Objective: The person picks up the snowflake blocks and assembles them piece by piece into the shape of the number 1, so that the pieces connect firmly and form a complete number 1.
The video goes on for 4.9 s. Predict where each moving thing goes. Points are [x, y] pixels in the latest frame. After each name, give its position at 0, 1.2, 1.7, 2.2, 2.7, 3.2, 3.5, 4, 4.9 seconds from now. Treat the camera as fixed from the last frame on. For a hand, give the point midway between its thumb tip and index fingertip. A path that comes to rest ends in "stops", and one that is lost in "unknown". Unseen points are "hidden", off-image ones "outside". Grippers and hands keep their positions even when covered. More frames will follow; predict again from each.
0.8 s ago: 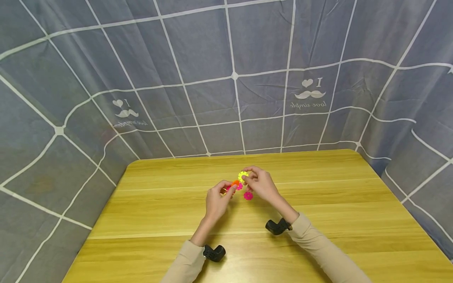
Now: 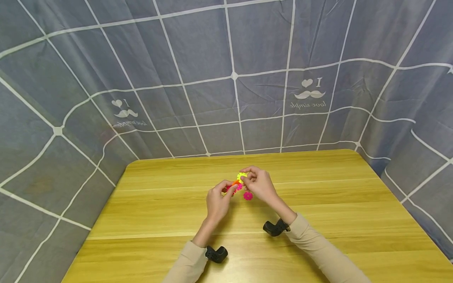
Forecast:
yellow snowflake block: [241, 177] [240, 177] [241, 179] [238, 180] [233, 181] [231, 182] [231, 183] [232, 182] [234, 183]
right hand: [238, 176] [238, 175] [240, 173] [238, 175] [243, 184] [246, 194] [245, 197] [244, 199] [244, 190]

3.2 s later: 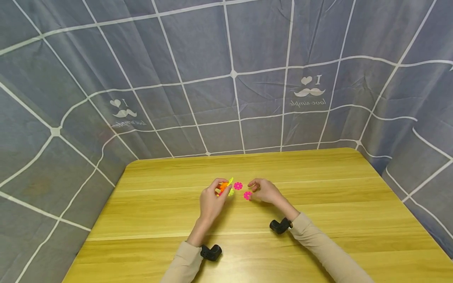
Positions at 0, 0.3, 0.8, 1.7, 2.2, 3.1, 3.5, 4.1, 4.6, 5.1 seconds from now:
multicolored snowflake block chain: [224, 187] [224, 188] [225, 187] [227, 188] [228, 189] [231, 190] [233, 189] [235, 190] stops
yellow snowflake block: [231, 182] [231, 183] [233, 182] [234, 183] [235, 182] [238, 184] [239, 184] stops
pink snowflake block: [248, 195] [248, 195] [248, 196] [248, 191] [245, 181] [244, 177] stops
left hand: [228, 185] [228, 185] [229, 184] [232, 185] [232, 185] [236, 187] [238, 186] stops
right hand: [247, 193] [245, 196] [244, 199] [245, 189] [244, 183] [242, 175] stops

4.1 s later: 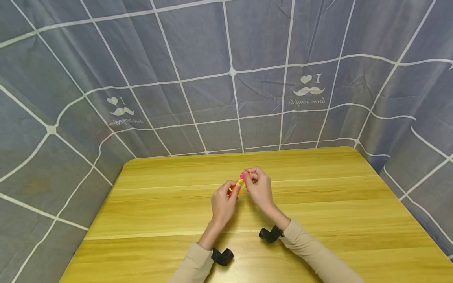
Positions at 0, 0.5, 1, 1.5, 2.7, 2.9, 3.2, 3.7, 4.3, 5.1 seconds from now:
multicolored snowflake block chain: [234, 189] [234, 189] [235, 190] [234, 188] [220, 200] [219, 200] [218, 200] [218, 199] stops
yellow snowflake block: [240, 182] [240, 183] [241, 183] [239, 181] [220, 181] [217, 181] hidden hidden hidden hidden
pink snowflake block: [243, 176] [243, 175] [243, 177] [243, 177] [225, 176] [222, 175] [221, 174] [220, 172] [222, 172] [229, 175]
left hand: [238, 185] [238, 185] [239, 186] [238, 185] [223, 179] [221, 178] [218, 176] [217, 175] [219, 174] [225, 178]
right hand: [242, 173] [242, 173] [241, 175] [242, 173] [239, 178] [237, 180] [235, 182] [233, 185] [235, 185] [238, 176]

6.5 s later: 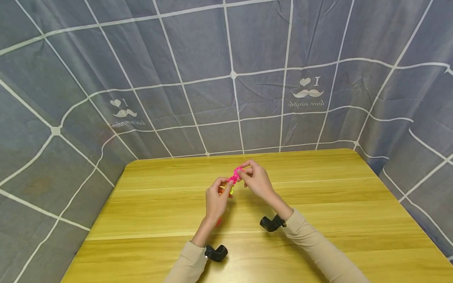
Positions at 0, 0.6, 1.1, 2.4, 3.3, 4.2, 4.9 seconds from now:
multicolored snowflake block chain: [226, 193] [226, 190] [227, 190] [226, 189] [213, 201] [216, 198] [217, 199]
pink snowflake block: [234, 179] [234, 179] [234, 180] [231, 181] [216, 178] stops
pink snowflake block: [239, 172] [238, 172] [239, 173] [236, 175] [220, 172] stops
left hand: [230, 181] [232, 182] [233, 182] [231, 181] [217, 177] stops
right hand: [236, 170] [235, 171] [236, 172] [234, 170] [230, 183] [224, 191] [227, 194]

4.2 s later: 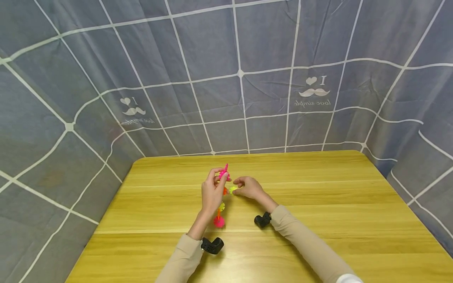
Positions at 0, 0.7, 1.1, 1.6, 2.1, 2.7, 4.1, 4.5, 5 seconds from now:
multicolored snowflake block chain: [224, 195] [225, 196] [225, 195] [228, 196] [230, 192] [234, 190] [237, 185] stops
pink snowflake block: [224, 175] [226, 176] [227, 176] [231, 179] [233, 181] [236, 183] [238, 182] stops
pink snowflake block: [226, 168] [225, 167] [227, 168] [233, 171] [236, 173] [239, 176] stops
yellow snowflake block: [233, 189] [236, 189] [238, 186] [244, 177] [248, 169] stops
left hand: [224, 173] [224, 172] [225, 172] [231, 175] [234, 176] [238, 178] [240, 177] stops
right hand: [231, 189] [233, 191] [235, 186] [241, 176] [245, 166] stops

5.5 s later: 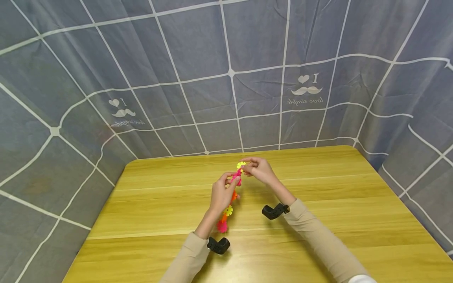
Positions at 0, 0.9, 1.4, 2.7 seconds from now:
multicolored snowflake block chain: [233, 197] [238, 188] [242, 190] [244, 193]
pink snowflake block: [237, 180] [242, 172] [243, 173] [243, 176]
pink snowflake block: [239, 173] [245, 165] [244, 167] [242, 172]
left hand: [237, 175] [234, 184] [236, 188] [240, 193]
right hand: [239, 165] [244, 157] [243, 160] [243, 165]

